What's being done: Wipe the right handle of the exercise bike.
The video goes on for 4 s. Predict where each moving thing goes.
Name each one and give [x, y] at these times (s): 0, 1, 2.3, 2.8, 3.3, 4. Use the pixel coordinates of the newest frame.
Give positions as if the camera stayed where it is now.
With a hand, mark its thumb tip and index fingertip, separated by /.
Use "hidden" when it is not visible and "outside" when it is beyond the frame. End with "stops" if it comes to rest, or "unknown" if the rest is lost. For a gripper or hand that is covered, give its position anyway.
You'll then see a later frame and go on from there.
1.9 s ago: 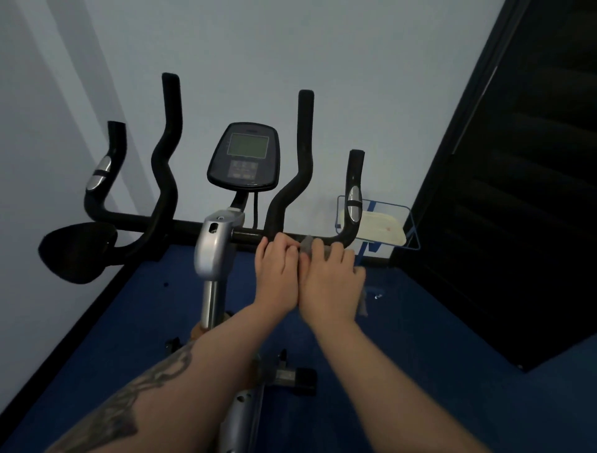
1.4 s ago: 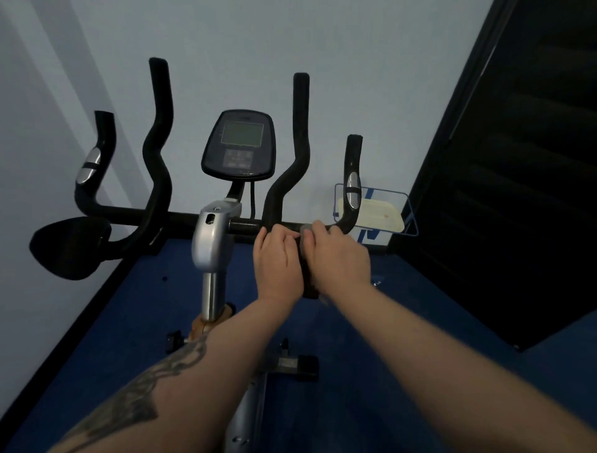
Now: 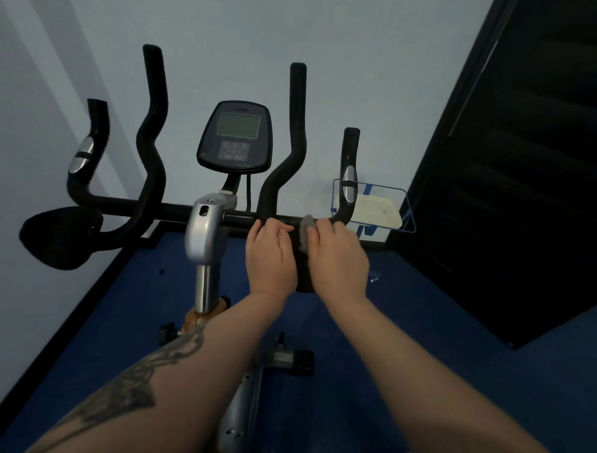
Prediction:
grey cleaning cloth: [306, 232] [310, 255] [312, 266] [314, 266] [309, 264] [310, 263]
right hand: [313, 230]/[320, 234] [315, 209]/[318, 232] [322, 228]/[327, 239] [320, 221]/[326, 226] [318, 230]/[326, 233] [323, 221]/[326, 240]

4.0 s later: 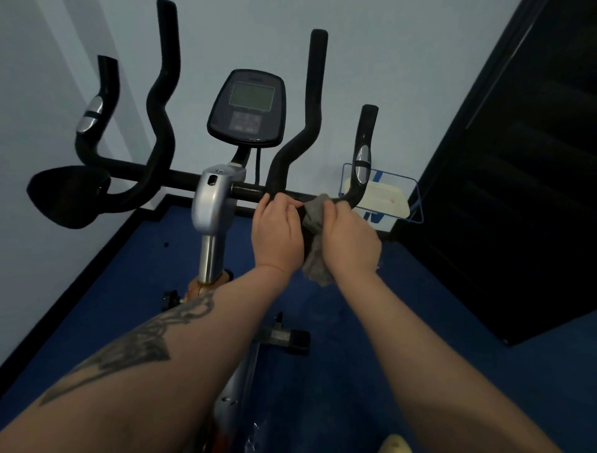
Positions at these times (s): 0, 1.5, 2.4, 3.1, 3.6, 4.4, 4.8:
grey cleaning cloth: [316, 241] [319, 239] [332, 252] [310, 240] [302, 238] [299, 239] [310, 239]
left hand: [284, 204]/[299, 209] [285, 205]/[300, 211] [285, 206]/[300, 211] [259, 229]/[270, 232] [256, 235]/[269, 237] [268, 235]/[266, 232] [285, 204]/[290, 217]
right hand: [334, 199]/[335, 219] [332, 210]/[333, 223] [336, 216]/[342, 230] [284, 203]/[291, 224] [281, 195]/[285, 214] [285, 193]/[286, 198] [305, 203]/[301, 195]

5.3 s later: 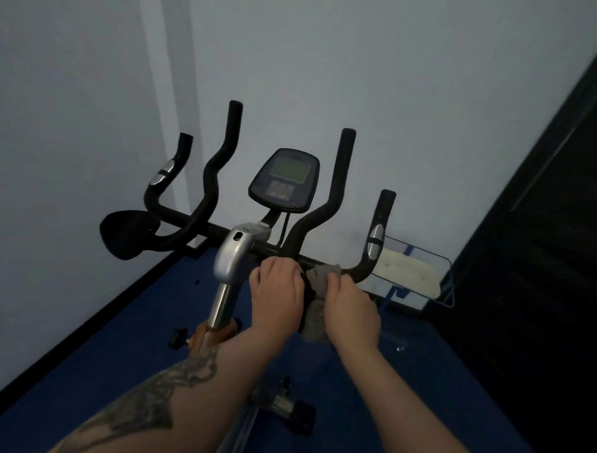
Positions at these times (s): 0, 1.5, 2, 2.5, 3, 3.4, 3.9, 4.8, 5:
grey cleaning cloth: [317, 301] [315, 290] [313, 290] [313, 294] [318, 303] [318, 303] [316, 299] [313, 300] [305, 290]
right hand: [335, 273]/[334, 295] [317, 298]/[330, 278] [318, 285]/[329, 258] [320, 283]/[334, 260] [325, 282]/[339, 285] [328, 277]/[338, 275] [331, 266]/[333, 279] [326, 270]/[331, 284] [308, 248]/[313, 271]

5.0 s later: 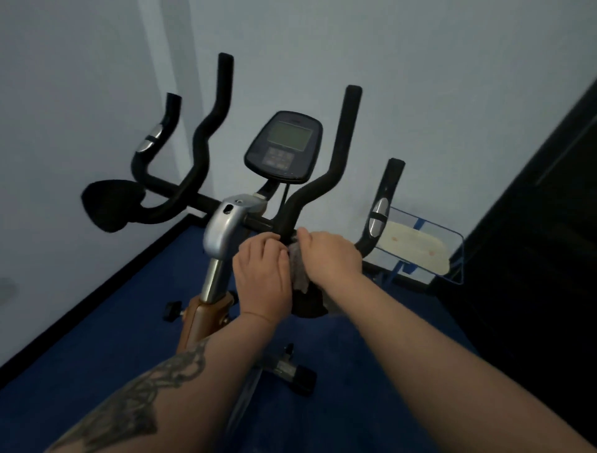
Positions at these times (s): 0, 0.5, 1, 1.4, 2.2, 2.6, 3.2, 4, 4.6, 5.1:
grey cleaning cloth: [298, 268] [301, 273] [349, 190] [326, 242] [319, 240] [315, 236] [361, 231] [380, 170] [371, 226] [360, 238]
left hand: [279, 250]/[283, 255] [276, 250]/[276, 254] [296, 244]/[300, 236] [287, 247]/[292, 241] [291, 248]/[293, 239] [292, 248]/[294, 240] [346, 225]/[346, 221] [385, 234]/[343, 251] [324, 228]/[324, 228] [288, 246]/[288, 251]
right hand: [302, 224]/[308, 247] [302, 238]/[300, 252] [346, 223]/[341, 196] [327, 256]/[335, 245] [318, 242]/[320, 237] [314, 239]/[314, 233] [361, 214]/[362, 223] [398, 142]/[384, 162] [379, 217]/[358, 219] [368, 260]/[347, 240]

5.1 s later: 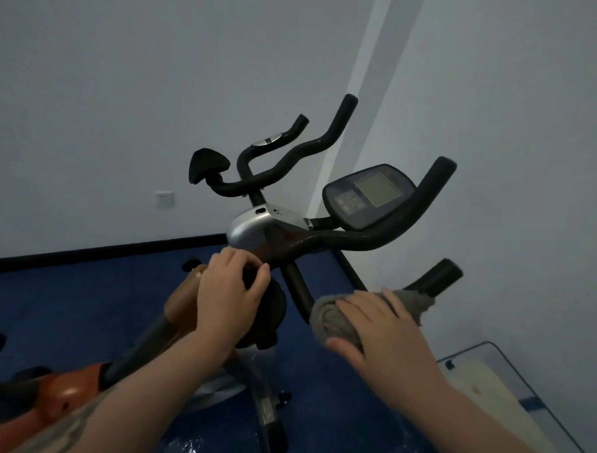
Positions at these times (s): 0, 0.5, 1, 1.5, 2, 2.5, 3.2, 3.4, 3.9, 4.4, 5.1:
grey cleaning cloth: [343, 316] [304, 290] [296, 272] [376, 295] [428, 280] [432, 264] [333, 319] [384, 311] [295, 269] [304, 283] [350, 315]
left hand: [263, 265]/[261, 270] [262, 264]/[262, 267] [262, 269]/[265, 264] [331, 276]/[339, 274] [334, 277]/[338, 279] [336, 275]/[331, 279] [305, 258]/[307, 267] [261, 258]/[267, 263] [261, 256]/[267, 262] [266, 256]/[271, 265] [330, 265]/[329, 274]
right hand: [326, 341]/[335, 309] [296, 294]/[304, 291] [286, 277]/[300, 268] [356, 304]/[398, 288] [420, 270]/[460, 278] [420, 267]/[467, 255] [331, 329]/[342, 323] [307, 307]/[312, 300] [287, 277]/[297, 275] [290, 285]/[308, 282] [337, 314]/[345, 311]

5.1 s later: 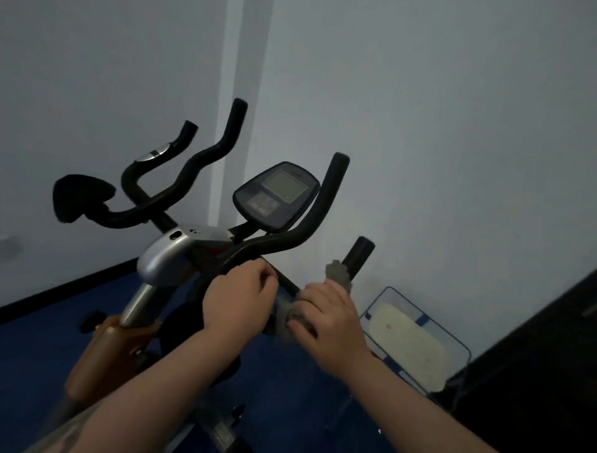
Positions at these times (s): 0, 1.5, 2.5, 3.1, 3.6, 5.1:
grey cleaning cloth: [300, 310] [352, 256] [360, 233] [346, 264] [300, 287] [307, 297]
left hand: [272, 272]/[272, 280] [298, 280]/[284, 302] [299, 284]/[283, 302] [292, 279]/[272, 303] [288, 277]/[276, 303] [262, 273]/[259, 291]
right hand: [289, 314]/[295, 308] [356, 256]/[354, 253] [364, 232]/[371, 230] [342, 263]/[355, 263] [308, 278]/[312, 242] [309, 288]/[313, 289]

